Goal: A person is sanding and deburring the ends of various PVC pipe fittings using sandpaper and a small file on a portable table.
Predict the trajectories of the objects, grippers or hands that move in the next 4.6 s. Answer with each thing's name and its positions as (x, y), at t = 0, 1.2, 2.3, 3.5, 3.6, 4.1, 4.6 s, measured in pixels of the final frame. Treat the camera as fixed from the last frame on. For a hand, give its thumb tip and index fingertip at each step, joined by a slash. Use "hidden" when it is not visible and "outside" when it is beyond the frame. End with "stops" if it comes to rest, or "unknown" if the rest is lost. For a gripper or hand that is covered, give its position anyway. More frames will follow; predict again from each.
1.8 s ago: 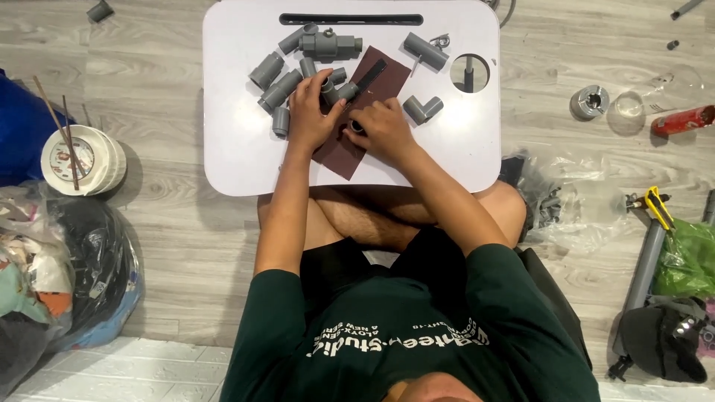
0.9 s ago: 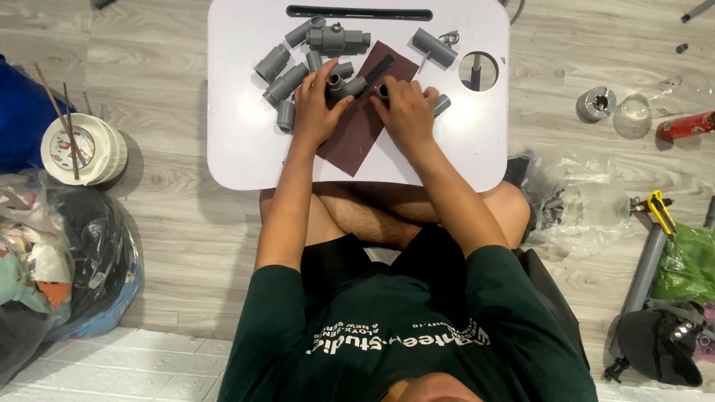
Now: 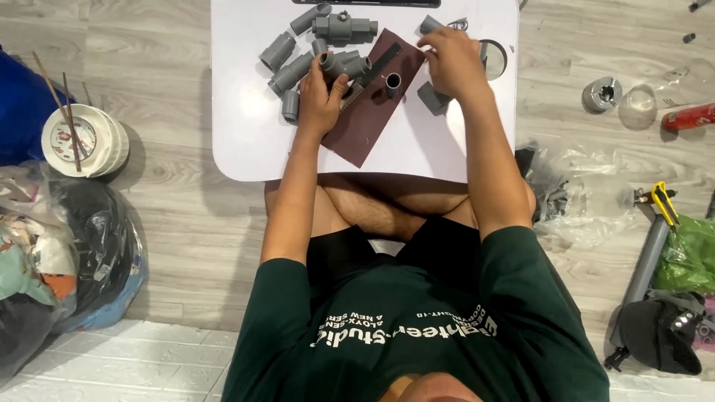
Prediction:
gray PVC elbow fitting: (432, 99) (414, 56) (405, 69) (409, 67) (418, 58) (415, 59) (411, 63)
right hand: (425, 56)/(420, 51) (401, 68)/(408, 46) (392, 70)/(400, 53) (393, 71)/(401, 56) (398, 65)/(407, 50) (395, 67)/(404, 52) (392, 71)/(400, 56)

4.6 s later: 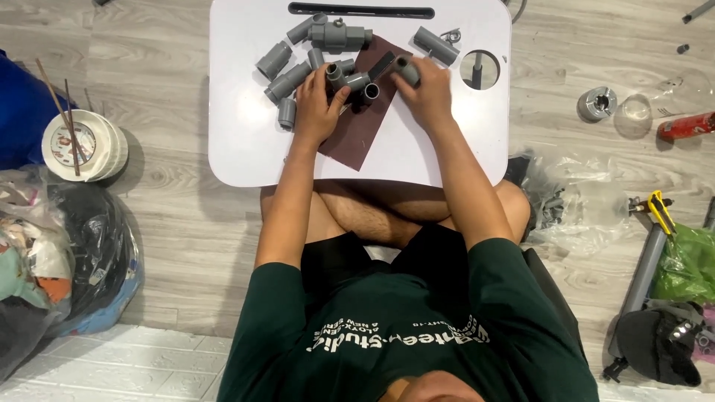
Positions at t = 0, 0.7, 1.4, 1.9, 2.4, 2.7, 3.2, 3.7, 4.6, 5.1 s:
gray PVC elbow fitting: (408, 71) (401, 80) (408, 73) (399, 78) (397, 85) (405, 78) (408, 71) (405, 73) (406, 75) (405, 69)

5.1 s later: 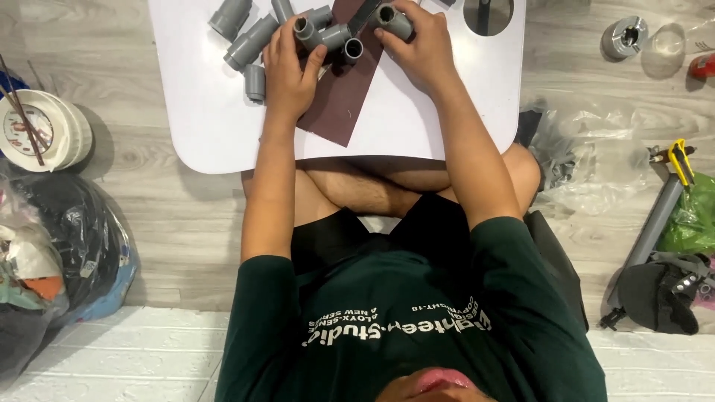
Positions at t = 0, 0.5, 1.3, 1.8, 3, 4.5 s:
gray PVC elbow fitting: (395, 22) (395, 27) (395, 27) (395, 28) (398, 32) (397, 38)
right hand: (379, 35)/(386, 8) (379, 38)/(382, 16) (381, 38)/(386, 15) (381, 39)/(385, 15) (377, 47)/(388, 20) (383, 51)/(384, 31)

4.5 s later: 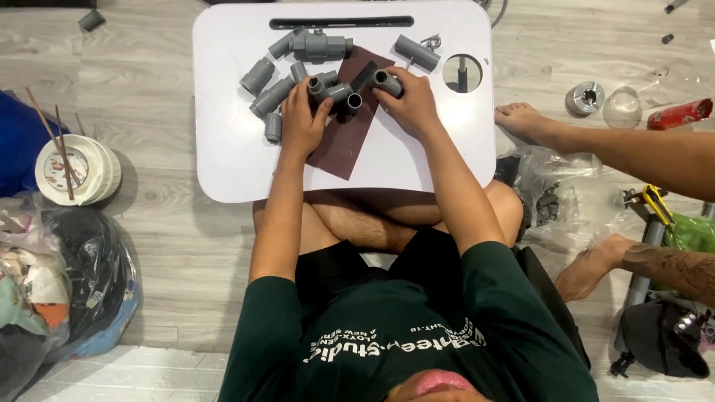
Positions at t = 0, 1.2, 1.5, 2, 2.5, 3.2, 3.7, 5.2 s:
right hand: (378, 94)/(379, 79) (377, 88)/(380, 70) (377, 88)/(381, 71) (378, 88)/(380, 70) (377, 89)/(385, 69) (379, 91)/(387, 67) (380, 89)/(383, 63) (372, 87)/(379, 65)

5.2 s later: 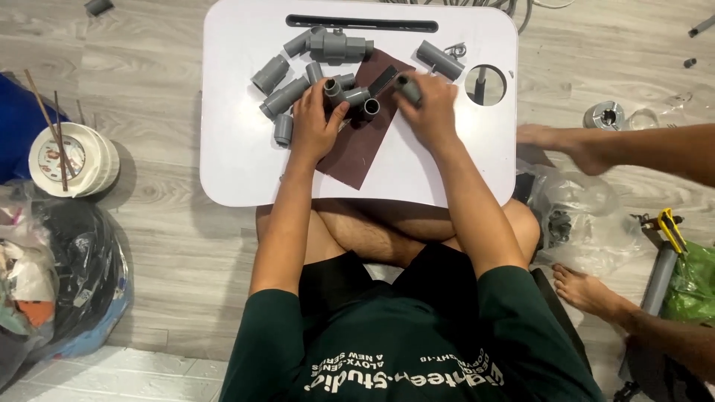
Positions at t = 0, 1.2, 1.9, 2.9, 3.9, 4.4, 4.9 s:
gray PVC elbow fitting: (409, 89) (400, 102) (402, 101) (404, 99) (410, 92) stops

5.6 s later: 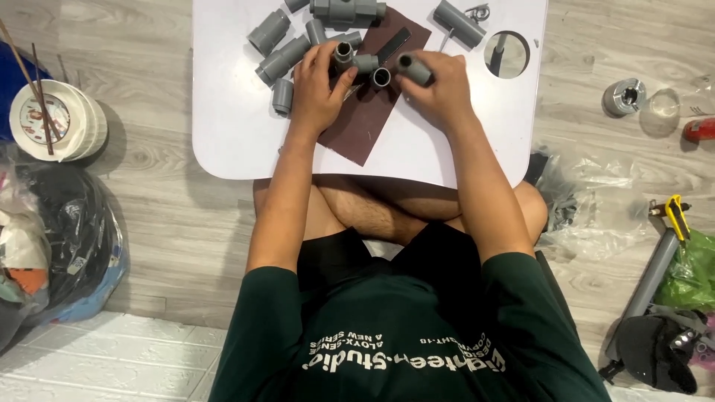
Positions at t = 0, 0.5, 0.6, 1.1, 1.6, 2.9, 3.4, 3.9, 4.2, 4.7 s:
gray PVC elbow fitting: (416, 70) (422, 60) (412, 71) (419, 65) (421, 61) hidden (444, 56) stops
gray PVC tee fitting: (354, 61) (354, 62) (354, 62) (353, 62) (354, 61) (349, 56) (348, 55) (362, 57) (371, 63) (368, 66)
left hand: (355, 71)/(341, 45) (355, 71)/(340, 45) (354, 71)/(339, 45) (354, 70)/(338, 43) (354, 70)/(338, 44) (353, 69)/(334, 48) (351, 68)/(333, 47) (362, 73)/(350, 50) (372, 75)/(364, 54) (375, 74)/(361, 58)
right hand: (399, 73)/(405, 54) (403, 70)/(411, 53) (396, 78)/(403, 61) (403, 72)/(409, 53) (401, 70)/(410, 56) (411, 88)/(400, 51) (384, 90)/(383, 70) (398, 87)/(397, 57) (392, 88)/(400, 62) (390, 91)/(396, 65)

